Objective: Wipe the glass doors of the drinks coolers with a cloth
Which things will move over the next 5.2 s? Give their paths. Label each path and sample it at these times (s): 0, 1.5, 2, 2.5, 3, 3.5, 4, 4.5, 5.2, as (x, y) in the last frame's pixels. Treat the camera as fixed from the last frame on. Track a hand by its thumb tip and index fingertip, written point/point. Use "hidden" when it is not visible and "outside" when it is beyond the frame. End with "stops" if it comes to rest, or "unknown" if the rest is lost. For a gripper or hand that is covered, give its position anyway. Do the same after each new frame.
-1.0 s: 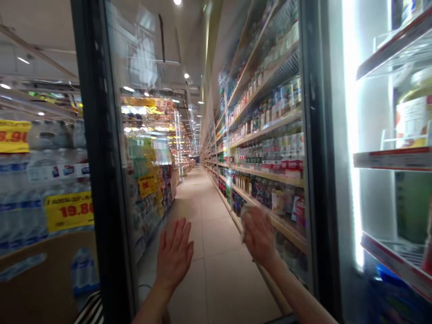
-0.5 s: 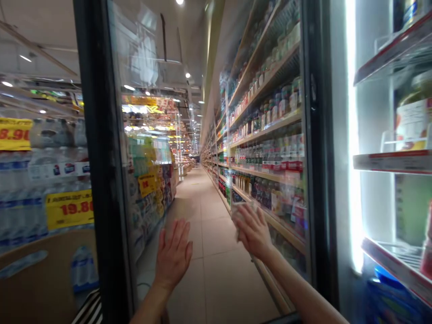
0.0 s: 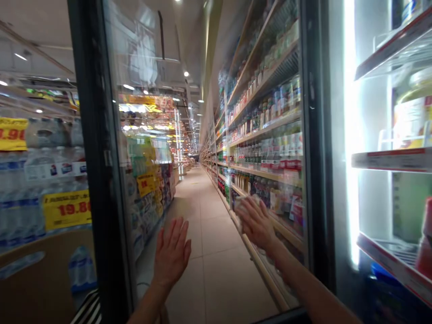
crumpled off-white cloth: (247, 212) (242, 205) (237, 199) (233, 203) (238, 196) (215, 223) (216, 226) (198, 246) (282, 188)
left hand: (190, 239)/(188, 223) (190, 238)/(187, 223) (189, 239)/(187, 224) (188, 240)/(188, 222) (181, 228)/(178, 211) (175, 217)/(170, 201) stops
right hand: (252, 215)/(243, 204) (244, 209)/(235, 197) (240, 203)/(230, 192) (236, 208)/(226, 197) (239, 203)/(230, 190) (224, 224)/(212, 215) (223, 230)/(211, 220) (207, 247)/(193, 242) (275, 190)/(277, 175)

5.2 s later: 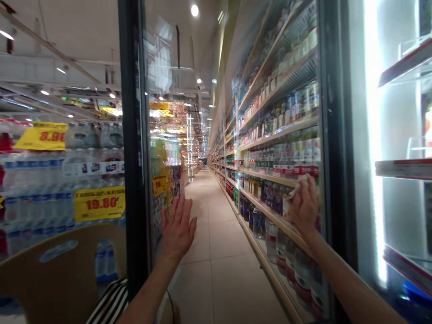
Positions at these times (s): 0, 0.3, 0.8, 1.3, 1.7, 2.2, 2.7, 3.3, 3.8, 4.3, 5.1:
crumpled off-white cloth: (299, 193) (255, 200) (264, 194) (253, 192) (302, 169) (313, 163) (302, 161) (256, 181) (257, 193) (272, 192) (254, 192)
left hand: (193, 217)/(191, 201) (192, 216)/(190, 200) (192, 216)/(190, 200) (192, 216)/(190, 200) (202, 197)/(196, 178) (204, 192)/(196, 173) (203, 193)/(196, 174) (201, 193)/(196, 174) stops
right hand: (291, 196)/(294, 180) (261, 205)/(251, 194) (266, 196)/(258, 185) (257, 197)/(247, 187) (296, 172)/(300, 156) (301, 166)/(304, 152) (289, 165)/(292, 150) (260, 186)/(252, 174) (262, 196)/(252, 183) (270, 194)/(263, 181) (259, 196)/(249, 184)

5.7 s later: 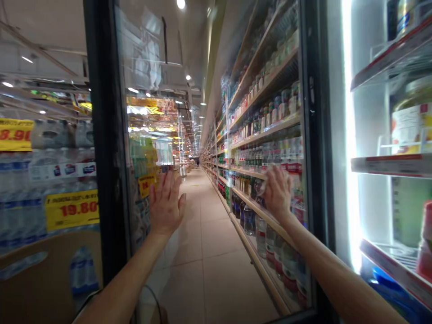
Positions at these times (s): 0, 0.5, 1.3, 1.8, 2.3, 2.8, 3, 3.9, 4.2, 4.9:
crumpled off-white cloth: (274, 183) (282, 178) (226, 202) (228, 191) (222, 246) (206, 224) (141, 185) (159, 185) (214, 225) (156, 170)
left hand: (184, 194)/(180, 176) (184, 195)/(180, 176) (183, 194)/(180, 176) (237, 200)/(239, 185) (221, 262)/(228, 244) (206, 232)/(217, 218) (174, 199)/(172, 181) (182, 200)/(184, 184) (212, 232)/(224, 221) (184, 183)/(183, 166)
right hand: (267, 186)/(266, 172) (271, 182)/(271, 168) (228, 202)/(220, 186) (245, 190)/(248, 171) (247, 190)/(247, 172) (245, 190)/(244, 172) (243, 189)/(242, 172) stops

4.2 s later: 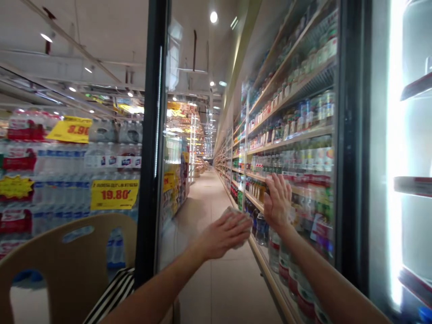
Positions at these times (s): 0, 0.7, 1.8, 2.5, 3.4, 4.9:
crumpled off-white cloth: (236, 225) (191, 167) (246, 195) (192, 156) (227, 170) (191, 128)
left hand: (234, 232)/(246, 222) (213, 182)/(213, 166) (246, 203)/(253, 192) (214, 168)/(213, 155) (234, 180)/(238, 168) (204, 135)/(198, 120)
right hand: (267, 194)/(266, 179) (266, 194)/(265, 179) (269, 194)/(270, 178) (268, 195)/(270, 177) (269, 194)/(269, 178) (258, 196)/(259, 180)

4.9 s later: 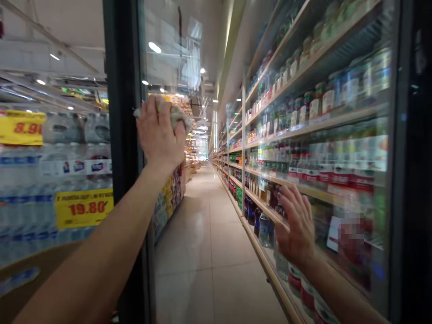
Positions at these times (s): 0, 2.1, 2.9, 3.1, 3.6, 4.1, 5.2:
crumpled off-white cloth: (164, 118) outside outside outside outside outside outside
left hand: (188, 128)/(176, 104) outside outside outside outside outside outside
right hand: (277, 222)/(282, 199) outside (264, 12)/(265, 8) (252, 27)/(251, 8) outside outside outside

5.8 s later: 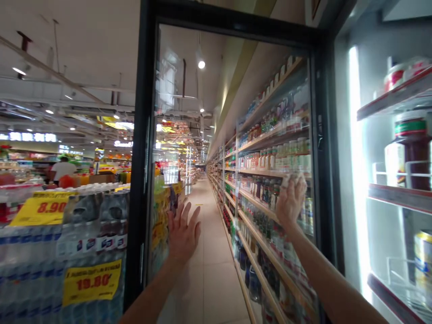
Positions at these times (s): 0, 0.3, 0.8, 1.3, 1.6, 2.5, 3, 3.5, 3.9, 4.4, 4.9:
crumpled off-white cloth: (294, 186) (236, 197) (189, 177) (190, 181) (181, 181) (174, 155) (200, 162) (215, 185) (185, 162) (190, 182) (210, 198)
left hand: (195, 221)/(198, 207) (240, 218)/(242, 199) (205, 190)/(205, 174) (209, 193)/(204, 177) (200, 193)/(199, 179) (199, 170)/(198, 156) (215, 175)/(215, 162) (220, 195)/(224, 182) (202, 176)/(203, 161) (205, 199)/(208, 185) (217, 209)/(223, 196)
right hand: (278, 193)/(284, 179) (242, 219)/(243, 198) (250, 210)/(251, 193) (251, 210)/(251, 193) (249, 208)/(250, 193) (248, 210)/(248, 195) (249, 209)/(249, 194) (248, 209)/(248, 194) (249, 209)/(249, 194) stops

